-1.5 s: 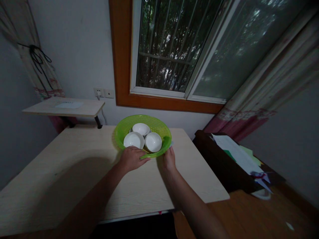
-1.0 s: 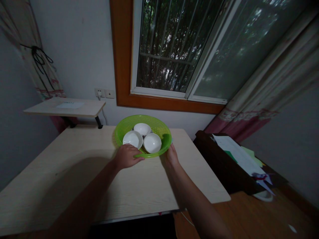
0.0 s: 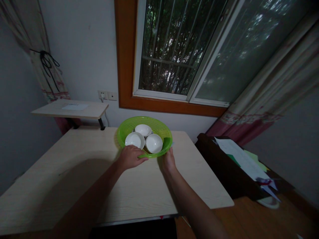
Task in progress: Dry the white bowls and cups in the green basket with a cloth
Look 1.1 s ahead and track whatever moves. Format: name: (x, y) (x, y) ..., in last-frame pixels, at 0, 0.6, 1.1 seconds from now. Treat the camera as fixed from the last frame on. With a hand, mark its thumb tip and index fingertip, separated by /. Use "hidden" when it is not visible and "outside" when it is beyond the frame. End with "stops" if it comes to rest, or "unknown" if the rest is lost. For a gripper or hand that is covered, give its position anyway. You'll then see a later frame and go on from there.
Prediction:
small white bowl: (154, 143) (154, 143) (151, 149)
left hand: (147, 159)/(144, 156) (149, 158)/(145, 157) (128, 140)/(126, 136)

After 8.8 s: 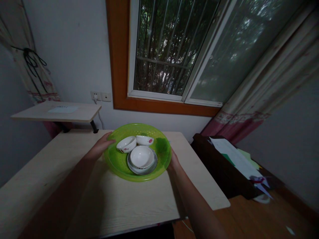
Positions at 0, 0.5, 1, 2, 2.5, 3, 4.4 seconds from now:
gray cloth: (162, 145) (163, 146) (164, 144) (163, 144) (164, 146) (166, 147) (139, 135)
small white bowl: (142, 157) (140, 158) (137, 158) (133, 156) (132, 156) (130, 154) (132, 139)
small white bowl: (127, 144) (128, 143) (130, 141) (134, 140) (135, 140) (138, 139) hidden
white bowl with red flower: (145, 140) (146, 141) (149, 143) (151, 147) (151, 148) (150, 151) (151, 148)
white plate: (142, 167) (141, 168) (139, 167) (136, 167) (135, 167) (130, 165) (131, 161)
right hand: (164, 143)/(159, 141) (164, 143)/(161, 141) (165, 142)/(159, 140) (164, 142)/(158, 140) (164, 145)/(161, 142) (168, 144)/(168, 141) (141, 134)/(139, 130)

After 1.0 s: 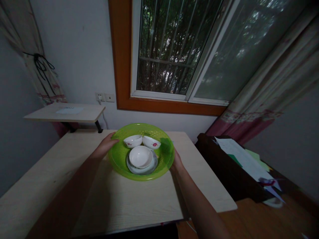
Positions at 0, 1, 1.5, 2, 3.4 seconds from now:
gray cloth: (166, 144) (166, 144) (167, 146) (169, 147) (142, 135)
small white bowl: (140, 157) (136, 156) (135, 156) (133, 153) (135, 138)
small white bowl: (133, 141) (137, 139) (138, 139) (141, 139) hidden
white bowl with red flower: (152, 142) (154, 146) (153, 148) (152, 151) (153, 147)
white plate: (142, 167) (139, 167) (137, 167) (133, 165) (134, 160)
right hand: (167, 142)/(162, 140) (166, 142)/(161, 140) (166, 145)/(163, 141) (171, 143)/(171, 141) (144, 134)/(142, 129)

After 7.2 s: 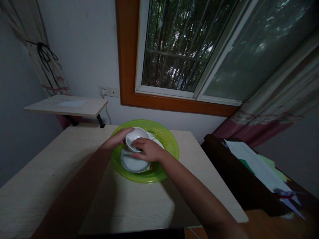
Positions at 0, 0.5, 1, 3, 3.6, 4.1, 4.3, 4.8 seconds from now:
gray cloth: (137, 145) (134, 142) (135, 138) (137, 145) (138, 142) (140, 138) (141, 138) (137, 144)
right hand: (131, 158)/(131, 150) (131, 155)/(131, 138) (130, 158)/(127, 144) (132, 151)/(135, 146) (129, 154)/(130, 148) (132, 149)/(136, 139) (131, 148)/(138, 140) (131, 150)/(133, 142)

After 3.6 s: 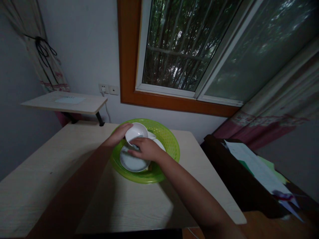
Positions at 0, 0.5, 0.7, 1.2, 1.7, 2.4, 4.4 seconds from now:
gray cloth: (138, 141) (139, 137) (141, 137) (137, 143) (137, 135) (138, 138) (137, 134)
right hand: (128, 153)/(129, 146) (131, 148)/(135, 138) (130, 147)/(137, 139) (130, 149)/(132, 141) (127, 155)/(129, 137) (135, 150)/(136, 142) (129, 154)/(132, 136)

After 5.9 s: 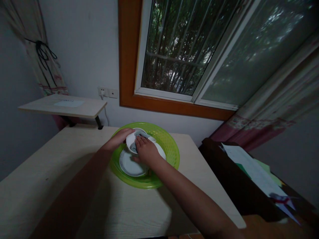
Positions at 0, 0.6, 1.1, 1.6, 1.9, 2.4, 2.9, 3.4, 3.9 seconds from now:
gray cloth: (140, 137) (135, 144) (141, 138) (135, 144) (133, 140) (134, 139) (137, 135) (137, 138) (139, 137)
right hand: (134, 158)/(136, 140) (131, 150)/(135, 153) (132, 148)/(139, 141) (129, 155)/(137, 153) (128, 161)/(128, 145) (132, 147)/(135, 136) (128, 155)/(129, 142) (129, 151)/(131, 143) (128, 151)/(137, 140)

